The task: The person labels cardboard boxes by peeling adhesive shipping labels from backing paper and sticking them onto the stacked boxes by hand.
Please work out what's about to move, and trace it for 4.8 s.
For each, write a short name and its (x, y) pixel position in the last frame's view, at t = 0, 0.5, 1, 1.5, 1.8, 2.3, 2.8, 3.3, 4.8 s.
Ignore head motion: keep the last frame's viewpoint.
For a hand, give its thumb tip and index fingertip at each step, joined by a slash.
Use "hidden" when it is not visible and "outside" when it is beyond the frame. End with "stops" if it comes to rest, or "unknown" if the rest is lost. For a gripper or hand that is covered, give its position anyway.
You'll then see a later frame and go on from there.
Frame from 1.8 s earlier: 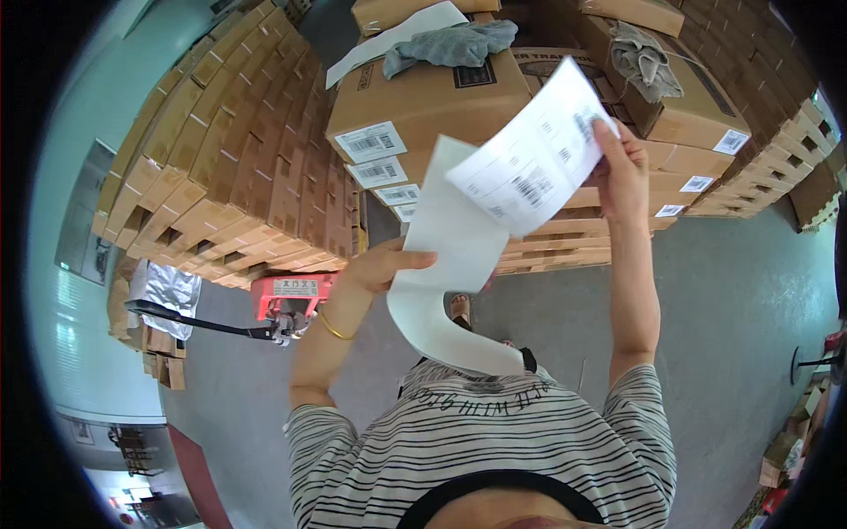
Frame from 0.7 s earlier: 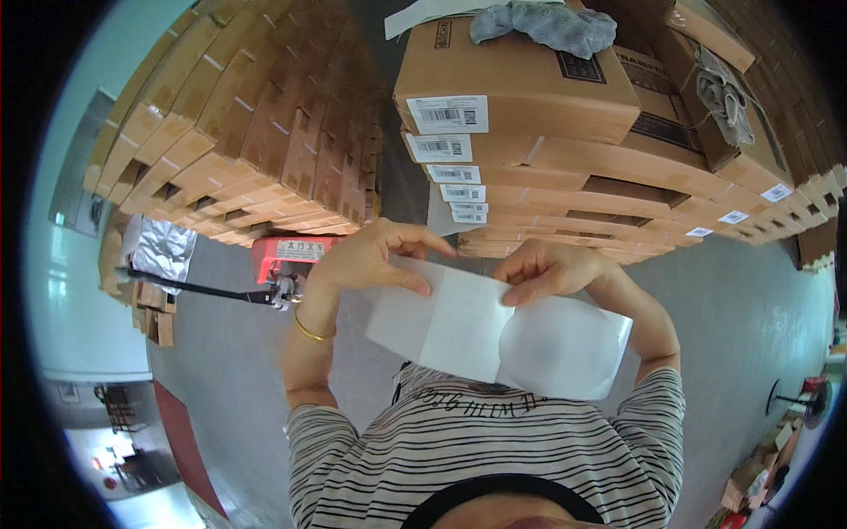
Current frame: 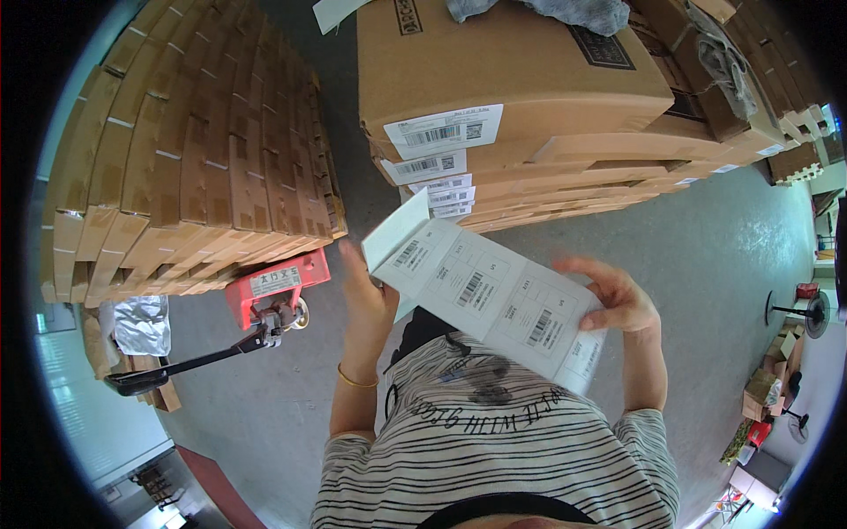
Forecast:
strip of labels on white backing paper: (463, 280) (433, 268) (449, 247) (433, 248) (425, 241) (456, 225) (459, 217) (461, 218) (426, 237)
white barcode shipping label: (580, 357) (575, 323) (478, 276) (450, 269) (442, 262) (466, 220) (469, 211) (471, 210) (638, 247)
white barcode shipping label: (540, 317) (530, 289) hidden hidden hidden hidden hidden hidden hidden
left hand: (391, 263)/(371, 220) (346, 290)/(310, 262) (462, 277)/(453, 251) (435, 274)/(437, 256) (425, 265)/(432, 248) (442, 215)/(449, 205) (446, 210)/(452, 202) (448, 208)/(455, 202) (397, 246)/(405, 231)
right hand: (584, 326)/(554, 265) (572, 288)/(566, 269) (499, 272)/(485, 225) (478, 266)/(471, 215) (471, 259)/(466, 217) (495, 212)/(496, 168) (498, 205)/(499, 163) (498, 203)/(500, 161) (632, 210)/(660, 188)

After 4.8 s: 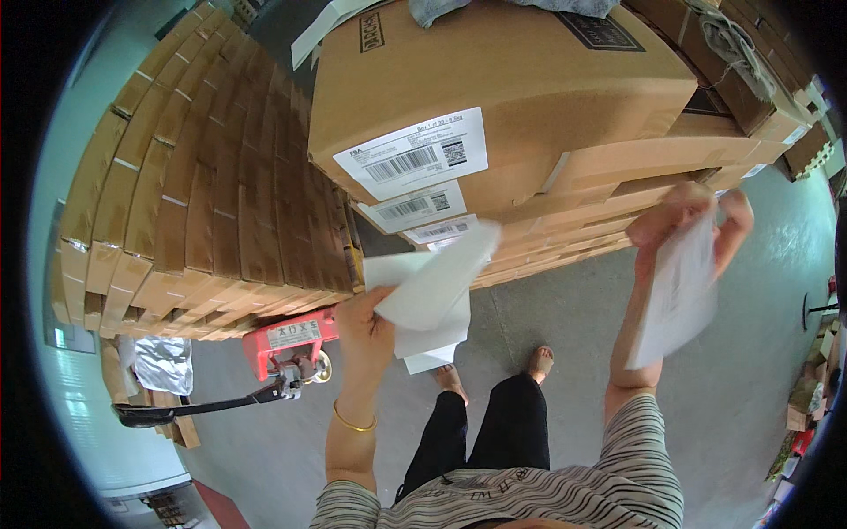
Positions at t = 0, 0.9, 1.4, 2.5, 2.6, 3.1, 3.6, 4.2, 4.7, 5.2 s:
strip of labels on white backing paper: (426, 294) (506, 275) (505, 271) (512, 391) (527, 388) (545, 383) (463, 332) (491, 294) (495, 281) (492, 291)
white barcode shipping label: (678, 284) (552, 137) (548, 134) (555, 124) (555, 124) (555, 124) (555, 124) (555, 124) hidden hidden
white barcode shipping label: hidden hidden hidden hidden hidden hidden hidden (509, 313) (509, 301) (536, 168)
left hand: (393, 305)/(402, 288) (488, 255)/(504, 250) (494, 246)/(507, 244) (492, 396)/(505, 377) (506, 396)/(520, 377) (527, 401)/(537, 378) (456, 341)/(455, 326) (491, 320)/(488, 305) (490, 296)/(490, 283) (497, 267)/(508, 270)
right hand: (664, 235)/(695, 200) (554, 144)/(624, 114) (551, 141)/(620, 112) (487, 260)/(465, 183) (444, 238)/(405, 163) (572, 194)/(580, 144) (515, 326)/(502, 286) (529, 311)/(530, 285) (534, 283)/(535, 276) (576, 175)/(590, 147)

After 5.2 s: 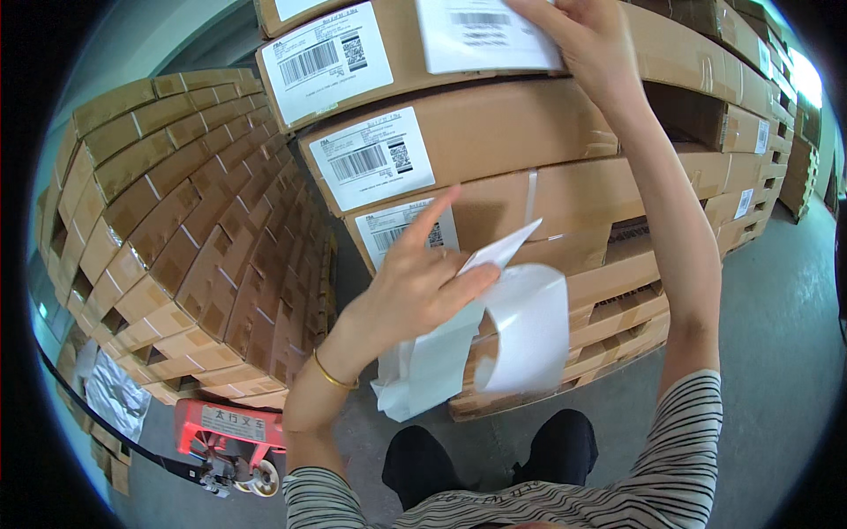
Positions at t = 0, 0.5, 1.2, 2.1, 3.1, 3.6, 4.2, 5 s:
strip of labels on white backing paper: (470, 317) (452, 273) (449, 258) (447, 249) (461, 243) (461, 253) (505, 351) (499, 380)
white barcode shipping label: (487, 29) (455, 30) (449, 35) (451, 31) (455, 34) (454, 32) (445, 38) (445, 38)
left hand: (476, 272)/(495, 269) (467, 207)/(470, 208) (443, 188)/(465, 187) (437, 171)/(475, 173) (441, 164)/(475, 167) (489, 170)/(491, 164) (476, 355)/(495, 336) (468, 383)/(475, 367)
right hand: outside (477, 5)/outside (470, 9)/outside (468, 9)/outside (492, 36)/outside (518, 55)/(544, 17) (469, 73)/(463, 2) (583, 400)/(551, 362)

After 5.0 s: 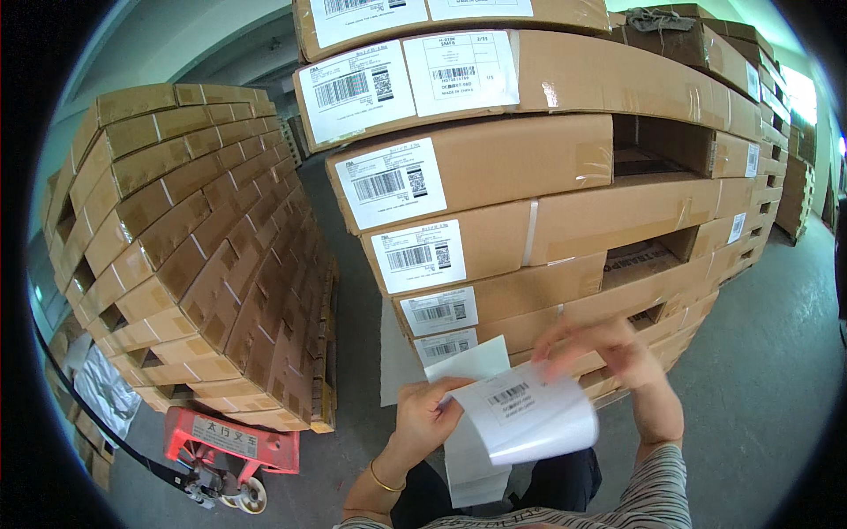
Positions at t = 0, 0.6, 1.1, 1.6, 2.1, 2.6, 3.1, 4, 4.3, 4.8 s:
strip of labels on white backing paper: (496, 397) (469, 382) (477, 375) (480, 382) (470, 367) (466, 355) (473, 351) (468, 355) (473, 354) (472, 348)
white barcode shipping label: (513, 397) (490, 405) (600, 198) (544, 235) (558, 248) (566, 256) (579, 264) (567, 258) stops
left hand: (465, 400)/(473, 384) (471, 404)/(472, 391) (435, 362)/(449, 345) (458, 354)/(470, 348) (455, 333)/(472, 333) (441, 322)/(470, 320) (436, 321)/(471, 317) (449, 323)/(469, 321) (442, 319)/(473, 317) (439, 315)/(471, 315)
right hand: (579, 407)/(547, 373) (518, 384)/(517, 365) (612, 181)/(619, 163) (561, 219)/(579, 191) (572, 235)/(590, 213) (580, 237)/(597, 216) (592, 248)/(608, 228) (581, 238)/(590, 224) stops

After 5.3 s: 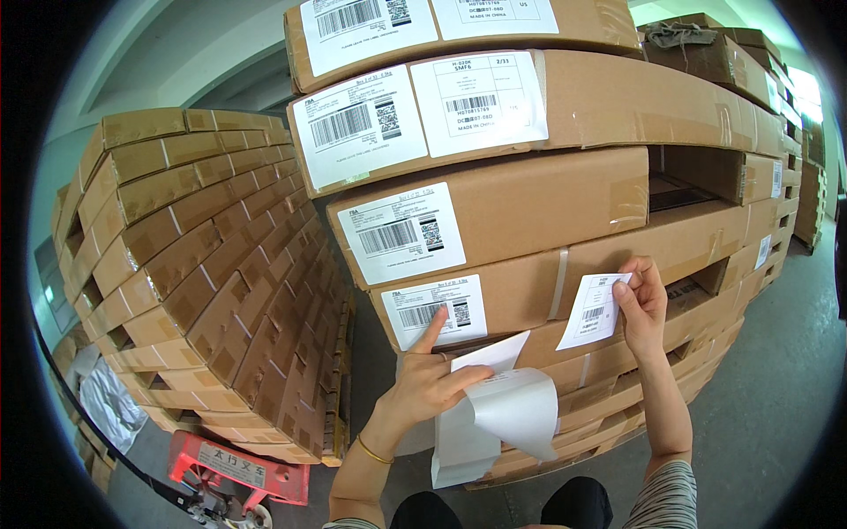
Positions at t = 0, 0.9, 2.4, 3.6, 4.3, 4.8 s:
strip of labels on white backing paper: (496, 403) (493, 407) (502, 489) (521, 469) (526, 461) (520, 489)
white barcode shipping label: (593, 311) (596, 308) (597, 395) (530, 389) stops
left hand: (464, 368)/(492, 371) (466, 373)/(489, 374) (490, 468)/(503, 464) (502, 458)/(489, 459) (504, 451)/(508, 451) (505, 474)/(519, 470)
right hand: (618, 283)/(623, 272) (619, 282)/(625, 270) (619, 375)/(635, 352) (548, 386)/(567, 366) (542, 387)/(562, 367) (559, 405)/(573, 375)

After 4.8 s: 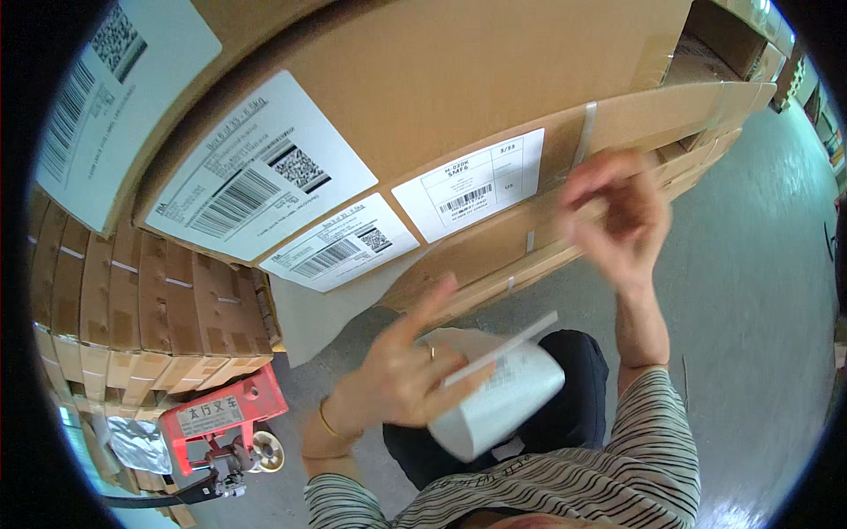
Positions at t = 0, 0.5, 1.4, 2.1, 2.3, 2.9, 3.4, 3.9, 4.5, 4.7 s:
strip of labels on white backing paper: (496, 390) (483, 423) (470, 338) (425, 380) (423, 355) (406, 384) (394, 393) (388, 398) (400, 402) (397, 403)
white barcode shipping label: hidden hidden (518, 372) (473, 387) hidden hidden hidden hidden hidden hidden
left hand: (465, 363)/(486, 353) (464, 414)/(470, 396) (446, 353)/(465, 341) (403, 365)/(410, 348) (395, 368)/(383, 374) (372, 381)/(379, 369) (357, 387)/(372, 372) (352, 393)/(365, 380) (367, 388)/(368, 377) (371, 393)/(370, 384)
right hand: (541, 228)/(560, 158) (586, 223)/(488, 193) (582, 371)/(558, 290) (536, 347)/(525, 331) unknown

